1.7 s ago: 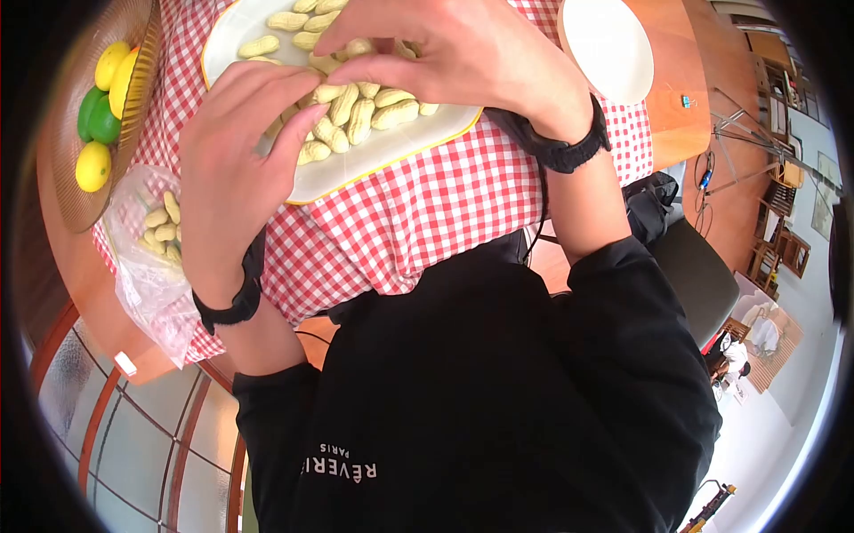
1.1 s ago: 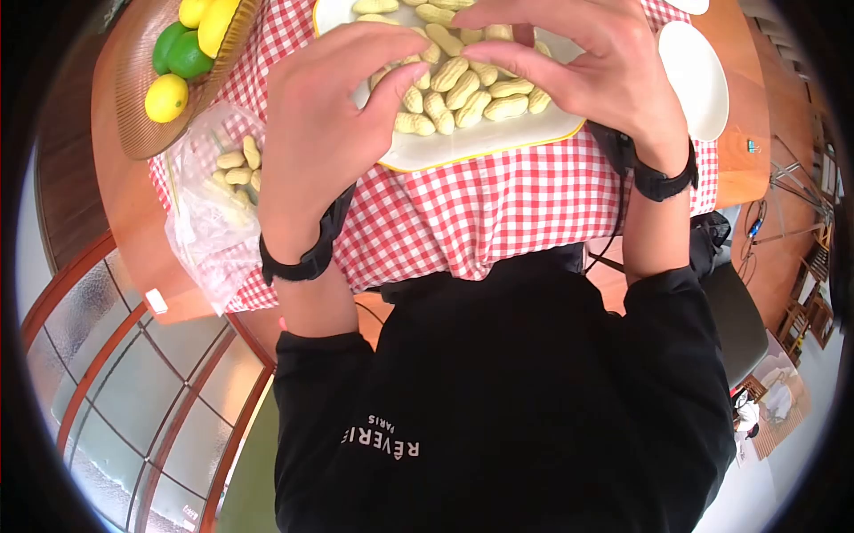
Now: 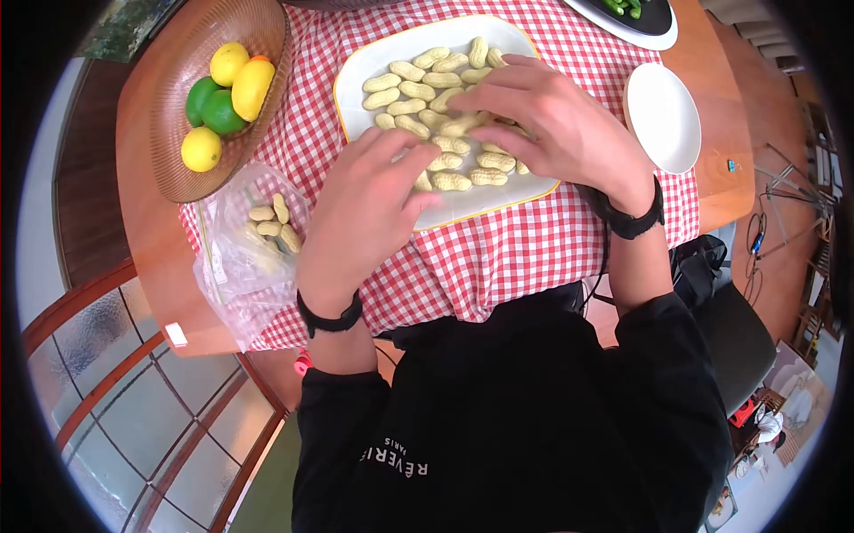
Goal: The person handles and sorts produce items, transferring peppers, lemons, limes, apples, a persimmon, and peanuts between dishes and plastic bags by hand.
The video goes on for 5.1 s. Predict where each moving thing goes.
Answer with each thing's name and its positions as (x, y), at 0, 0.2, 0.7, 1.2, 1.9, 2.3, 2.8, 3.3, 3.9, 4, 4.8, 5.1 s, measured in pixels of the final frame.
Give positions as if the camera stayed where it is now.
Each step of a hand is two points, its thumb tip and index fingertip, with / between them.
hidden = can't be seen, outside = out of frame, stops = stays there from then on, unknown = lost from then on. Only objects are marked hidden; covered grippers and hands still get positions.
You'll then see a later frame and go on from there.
pile of peanuts in shells: (440, 117) (440, 118) (444, 109) (438, 110) (448, 114) (452, 124) (452, 124) (466, 129) (465, 126) (469, 118) (435, 110) (433, 110)
peanut in shell: hidden hidden hidden (431, 151) (433, 136) (311, 179) hidden hidden hidden hidden hidden hidden
left hand: (427, 188)/(434, 156) (421, 184)/(429, 157) (415, 167)/(441, 138) (433, 161)/(421, 146) (428, 161)/(438, 137) (301, 192)/(307, 178) (400, 203)/(407, 176) (434, 191)/(455, 162) (437, 177)/(454, 152) (437, 154)/(455, 136) (414, 153)/(413, 138) (419, 153)/(419, 142)
right hand: (484, 133)/(462, 103) (488, 162)/(466, 127) (476, 151)/(463, 130) (463, 163)/(445, 138) (480, 126)/(470, 100) (507, 85)/(475, 48) (512, 85)/(495, 66) (507, 94)/(493, 73) (502, 93)/(486, 71) (502, 95)/(485, 72) (485, 176)/(460, 151) (475, 163)/(461, 146)

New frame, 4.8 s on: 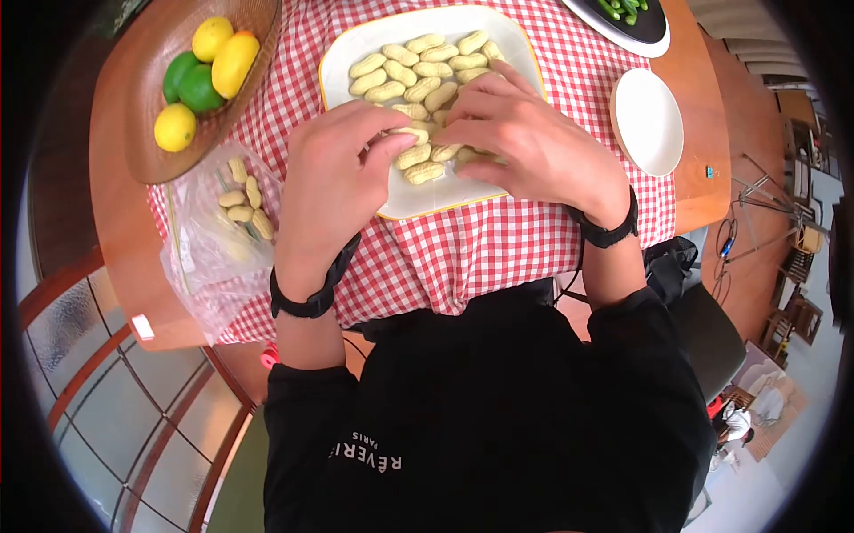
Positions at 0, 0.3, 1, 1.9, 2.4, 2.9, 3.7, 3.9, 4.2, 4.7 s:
peanut in shell: (411, 136) (418, 133) (416, 110) (434, 133) (437, 134) (433, 138) (440, 132) (437, 134) (435, 130) (428, 122)
peanut in shell: hidden hidden (450, 120) (456, 135) (462, 128) (460, 134) (464, 127) (464, 128) hidden hidden
left hand: (401, 138)/(401, 123) (406, 138)/(406, 127) (394, 123)/(412, 101) (420, 146)/(428, 114) (432, 152)/(422, 128) (432, 156)/(415, 131) (435, 149)/(420, 129) (430, 153)/(419, 128) (444, 152)/(418, 125) (427, 142)/(414, 115)
right hand: (470, 167)/(448, 139) (461, 152)/(449, 134) (451, 130)/(440, 106) (448, 159)/(444, 117) (451, 151)/(449, 122) (450, 152)/(441, 121) (452, 147)/(448, 117) (451, 149)/(451, 118) (451, 141)/(456, 110) (463, 134)/(461, 102)

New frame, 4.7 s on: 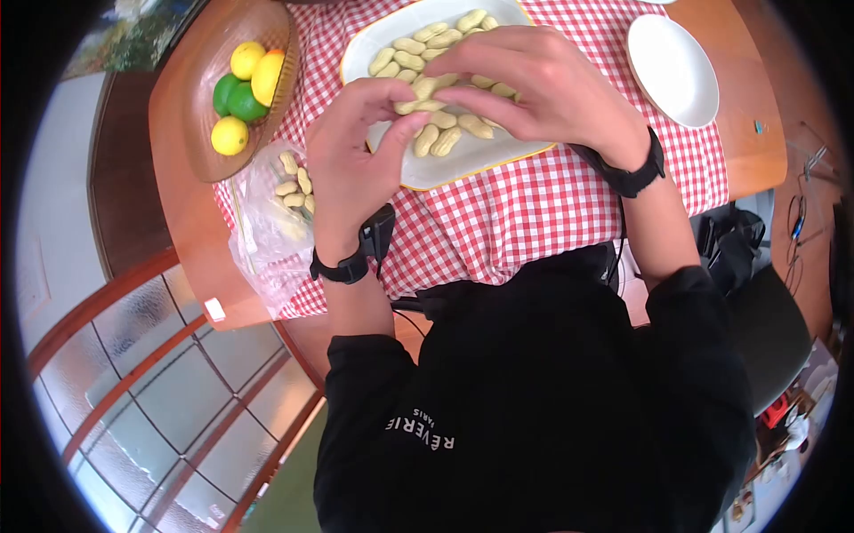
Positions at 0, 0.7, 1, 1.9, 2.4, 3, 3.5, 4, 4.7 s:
left hand: (426, 114)/(407, 93) (290, 197)/(296, 191) (412, 154)/(425, 111) (446, 117)/(419, 60) (428, 118)/(432, 93) (438, 139)/(415, 69) (431, 134)/(440, 96) (421, 118)/(424, 95) (414, 107)/(419, 78)
right hand: (447, 100)/(440, 73) (481, 57)/(477, 45) (480, 46)/(479, 35) (481, 108)/(444, 58) (474, 90)/(444, 72) (483, 118)/(441, 64) (487, 98)/(452, 83) (480, 82)/(449, 71) (465, 86)/(434, 72)

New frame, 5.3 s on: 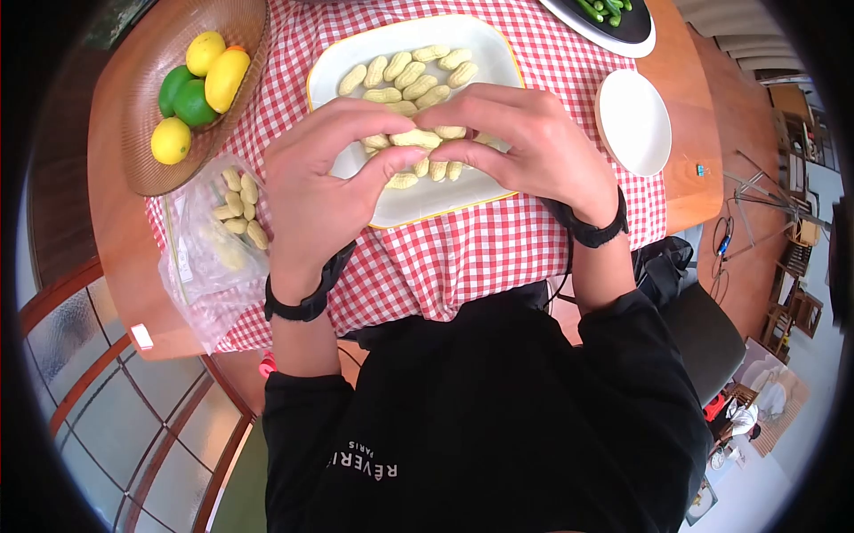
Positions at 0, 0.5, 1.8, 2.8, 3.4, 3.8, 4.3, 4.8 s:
peanut in shell: (415, 139) (394, 149) (414, 139) (410, 131) (412, 127) (344, 116) hidden hidden
peanut in shell: (450, 131) (427, 134) hidden hidden hidden hidden hidden hidden
left hand: (408, 155)/(399, 125) (418, 166)/(408, 121) (422, 149)/(414, 125) (415, 135)/(420, 107) (402, 140)/(409, 111) (322, 130)/(327, 105) (224, 223)/(242, 209) (311, 180)/(320, 155)
right hand: (439, 158)/(424, 122) (446, 143)/(431, 119) (439, 152)/(432, 126) (442, 144)/(437, 125) (440, 151)/(438, 129) (457, 126)/(460, 115) (469, 127)/(469, 111) (458, 138)/(458, 118)

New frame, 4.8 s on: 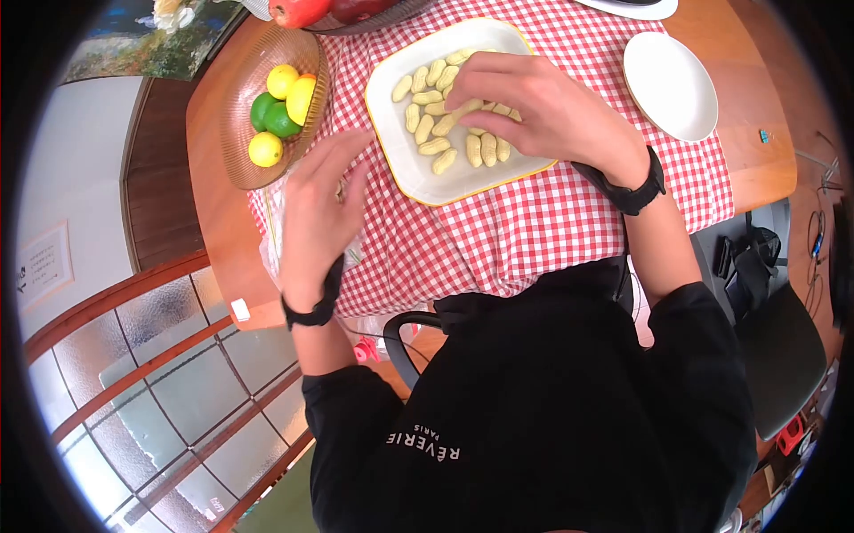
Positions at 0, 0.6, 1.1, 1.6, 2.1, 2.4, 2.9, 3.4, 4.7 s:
left hand: (363, 167)/(366, 148) (335, 181)/(343, 163) (420, 171)/(425, 109) (451, 153)/(455, 112) (436, 137)/(446, 117) (431, 141)/(439, 116) (464, 166)/(438, 85) (462, 153)/(452, 103) (448, 170)/(432, 100)
right hand: (466, 119)/(459, 104) (462, 124)/(457, 99) (478, 102)/(472, 76) (498, 143)/(467, 112) (497, 130)/(476, 104) (489, 131)/(471, 101) (493, 119)/(491, 95) (492, 142)/(485, 117) (485, 144)/(453, 86)

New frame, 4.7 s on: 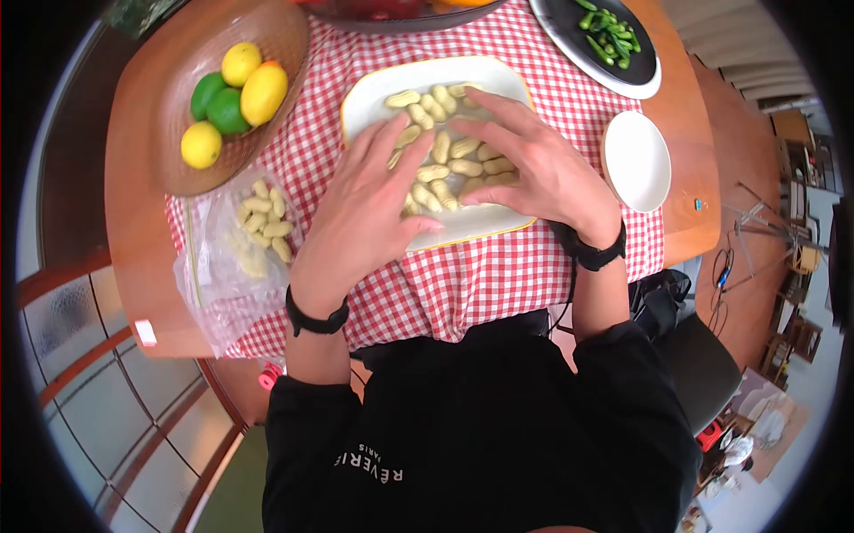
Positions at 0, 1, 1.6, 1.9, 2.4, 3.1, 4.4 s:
pile of peanuts in shells: (444, 149) (436, 158) (442, 152) (449, 153) (442, 160) (414, 170) (418, 170)
handful of peanuts in shells: hidden hidden (486, 143) (491, 141) (499, 142) (527, 122) (308, 229)
left hand: (426, 214)/(431, 136) (408, 185)/(419, 169) (418, 210)/(430, 155) (421, 199)/(437, 164) (412, 195)/(434, 172) (415, 192)/(430, 174) (248, 272)/(228, 265)
right hand: (473, 195)/(459, 127) (471, 155)/(455, 141) (472, 151)/(462, 129) (470, 151)/(470, 134) (477, 150)/(471, 130) (538, 108)/(512, 83) (281, 206)/(262, 226)

